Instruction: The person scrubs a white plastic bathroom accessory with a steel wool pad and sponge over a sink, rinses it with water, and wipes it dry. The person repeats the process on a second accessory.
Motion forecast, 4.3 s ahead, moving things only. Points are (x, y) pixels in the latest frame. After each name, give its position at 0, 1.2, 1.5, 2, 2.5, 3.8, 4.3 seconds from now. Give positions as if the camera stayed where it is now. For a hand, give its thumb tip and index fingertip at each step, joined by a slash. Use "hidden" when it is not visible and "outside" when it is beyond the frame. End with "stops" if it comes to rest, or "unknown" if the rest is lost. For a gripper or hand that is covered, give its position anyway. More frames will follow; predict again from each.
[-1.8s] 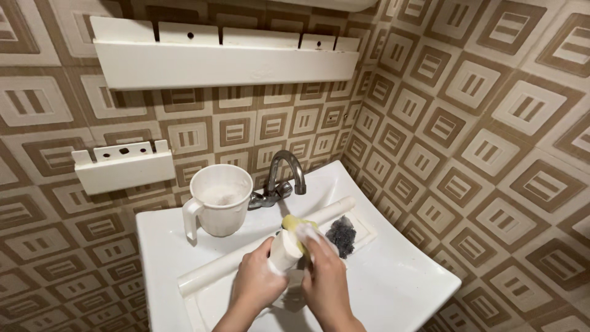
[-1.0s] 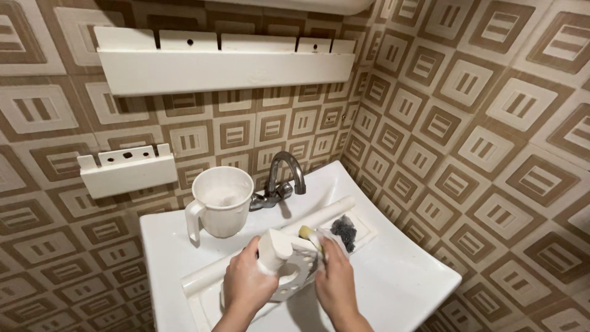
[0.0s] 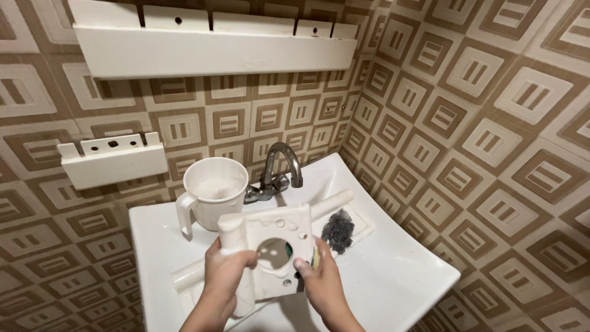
white plastic toothbrush holder: (268, 255) (270, 270) (261, 257) (259, 266) (264, 259) (284, 261) (272, 265)
yellow and green sponge: (313, 255) (268, 250) (251, 261) (298, 260) (276, 233) (322, 209) (276, 234)
left hand: (254, 256)/(249, 237) (247, 248)/(265, 244) (221, 241)/(258, 241) (225, 242)/(260, 240) (271, 273)/(259, 236) (274, 278)/(267, 235) (267, 275)/(263, 241)
right hand: (296, 259)/(307, 235) (285, 270)/(278, 243) (255, 292)/(246, 287) (305, 272)/(302, 269) (278, 260)/(278, 230) (342, 237)/(331, 210) (301, 251)/(281, 228)

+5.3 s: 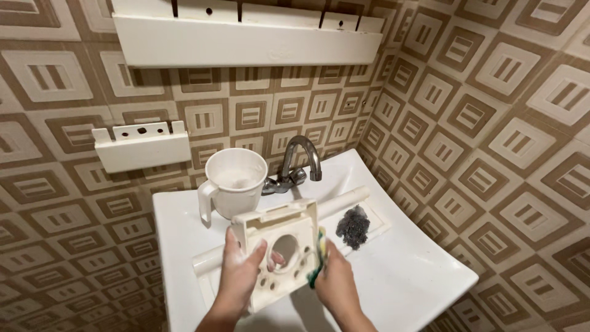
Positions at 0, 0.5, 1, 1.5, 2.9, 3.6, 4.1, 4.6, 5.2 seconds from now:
white plastic toothbrush holder: (279, 252) (286, 263) (267, 242) (283, 234) (246, 264) (236, 281) (235, 295) (256, 277) (257, 277)
yellow and green sponge: (320, 255) (326, 227) (309, 261) (322, 246) (256, 253) (311, 284) (313, 323) (303, 308) (303, 308)
left hand: (264, 243)/(250, 224) (271, 252)/(259, 234) (247, 239)/(229, 227) (231, 233)/(243, 240) (233, 247)/(250, 241) (208, 264)/(218, 248) (206, 277)/(219, 270) (227, 269)/(233, 262) (231, 273)/(227, 264)
right hand: (326, 270)/(323, 240) (331, 242)/(330, 215) (305, 250)/(301, 246) (306, 244)/(315, 239) (269, 277)/(257, 259) (333, 295)/(322, 281) (333, 324)/(329, 318) (357, 258)/(355, 249) (337, 235)/(349, 223)

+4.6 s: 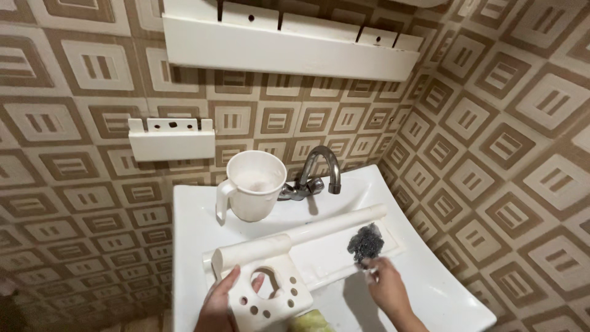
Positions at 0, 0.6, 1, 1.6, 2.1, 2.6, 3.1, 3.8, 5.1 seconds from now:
white plastic toothbrush holder: (263, 279) (264, 281) (265, 277) (268, 262) (265, 259) (281, 263) (285, 261) (284, 256) (277, 255)
dark steel wool pad: (366, 243) (359, 250) (322, 258) (286, 262) (271, 274) (297, 262) (301, 265) (341, 293) (290, 264)
left hand: (235, 267)/(242, 261) (239, 273)/(237, 263) (236, 265)/(242, 257) (251, 252)/(261, 243) (254, 245)/(266, 239) (269, 246)/(283, 241) (270, 241)/(282, 237) (279, 275)/(281, 238) (279, 277)/(289, 236)
right hand: (367, 275)/(366, 265) (348, 248)/(362, 237) (313, 248)/(308, 237) (278, 263)/(281, 253) (273, 278)/(276, 269) (290, 273)/(295, 268) (294, 268)/(297, 262) (290, 271)/(291, 261) (285, 260)/(285, 249)

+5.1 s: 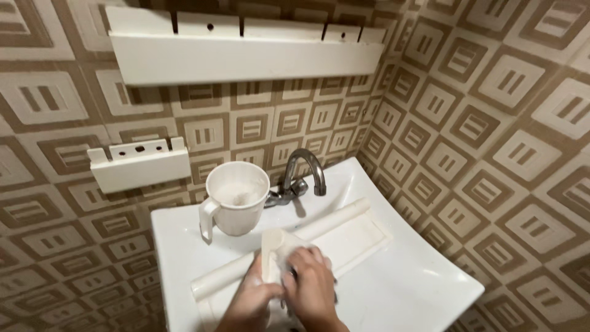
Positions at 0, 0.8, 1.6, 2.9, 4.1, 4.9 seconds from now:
white plastic toothbrush holder: (278, 266) (287, 278) (278, 270) (299, 270) (292, 272) (295, 282)
dark steel wool pad: (293, 274) (331, 266) (293, 280) (344, 251) (318, 267) (317, 257)
left hand: (284, 288)/(288, 244) (273, 298)/(271, 249) (278, 313)/(284, 250) (270, 304)/(290, 253) (279, 295)/(278, 277) (287, 293)/(286, 282)
right hand: (288, 269)/(285, 258) (327, 259)/(329, 255) (305, 243)/(297, 245) (333, 247)/(334, 225) (304, 267)/(301, 259) (300, 255)/(318, 238)

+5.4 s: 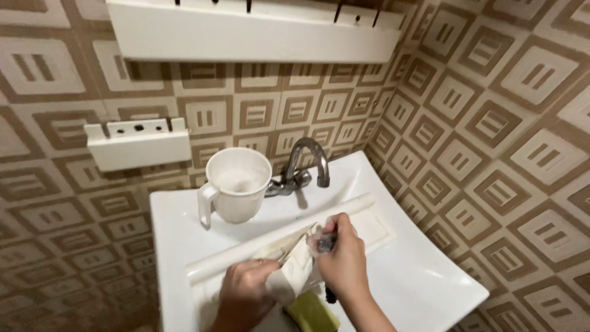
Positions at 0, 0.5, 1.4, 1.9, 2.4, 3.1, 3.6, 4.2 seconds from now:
white plastic toothbrush holder: (293, 265) (282, 263) (297, 271) (290, 265) (281, 262) (281, 266) (273, 271) (282, 264)
dark steel wool pad: (325, 245) (306, 274) (327, 262) (314, 262) (311, 251) (316, 253) (314, 252) (317, 259)
left hand: (279, 288)/(278, 269) (284, 261)/(283, 256) (301, 289)/(313, 279) (300, 288)/(323, 266) (300, 287)/(314, 257) (291, 287)/(302, 263) (297, 290)/(307, 265) (298, 290)/(309, 260)
right hand: (312, 240)/(330, 232) (294, 259)/(294, 250) (318, 243)/(318, 236) (308, 267)/(307, 258) (302, 257)/(300, 245) (304, 247)/(304, 237) (307, 248)/(305, 236) (308, 264)/(307, 252)

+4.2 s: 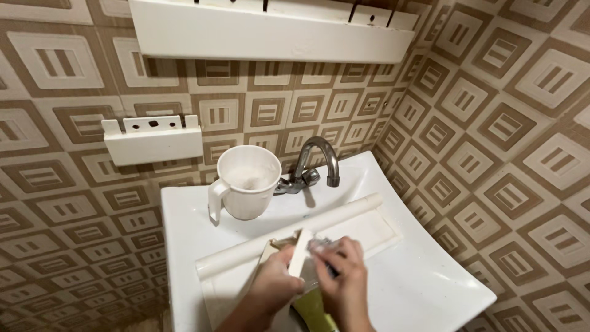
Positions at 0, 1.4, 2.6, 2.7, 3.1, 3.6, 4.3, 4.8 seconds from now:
white plastic toothbrush holder: (289, 258) (284, 241) (275, 225) (276, 221) (279, 231) (266, 234) (283, 238) (281, 237)
dark steel wool pad: (324, 255) (293, 285) (323, 274) (322, 266) (336, 288) (300, 292) (328, 265) (321, 259)
left hand: (305, 284)/(316, 256) (291, 216)/(299, 222) (261, 196)/(272, 192) (262, 195)/(274, 192) (258, 202)/(273, 194) (233, 211)/(256, 210) (280, 241)/(277, 223) (275, 247)/(272, 222)
right hand: (315, 259)/(314, 248) (284, 289)/(283, 281) (311, 277)/(308, 264) (315, 269)/(312, 257) (330, 261)/(325, 258) (295, 293)/(301, 286) (339, 252)/(332, 243) (330, 253)/(322, 245)

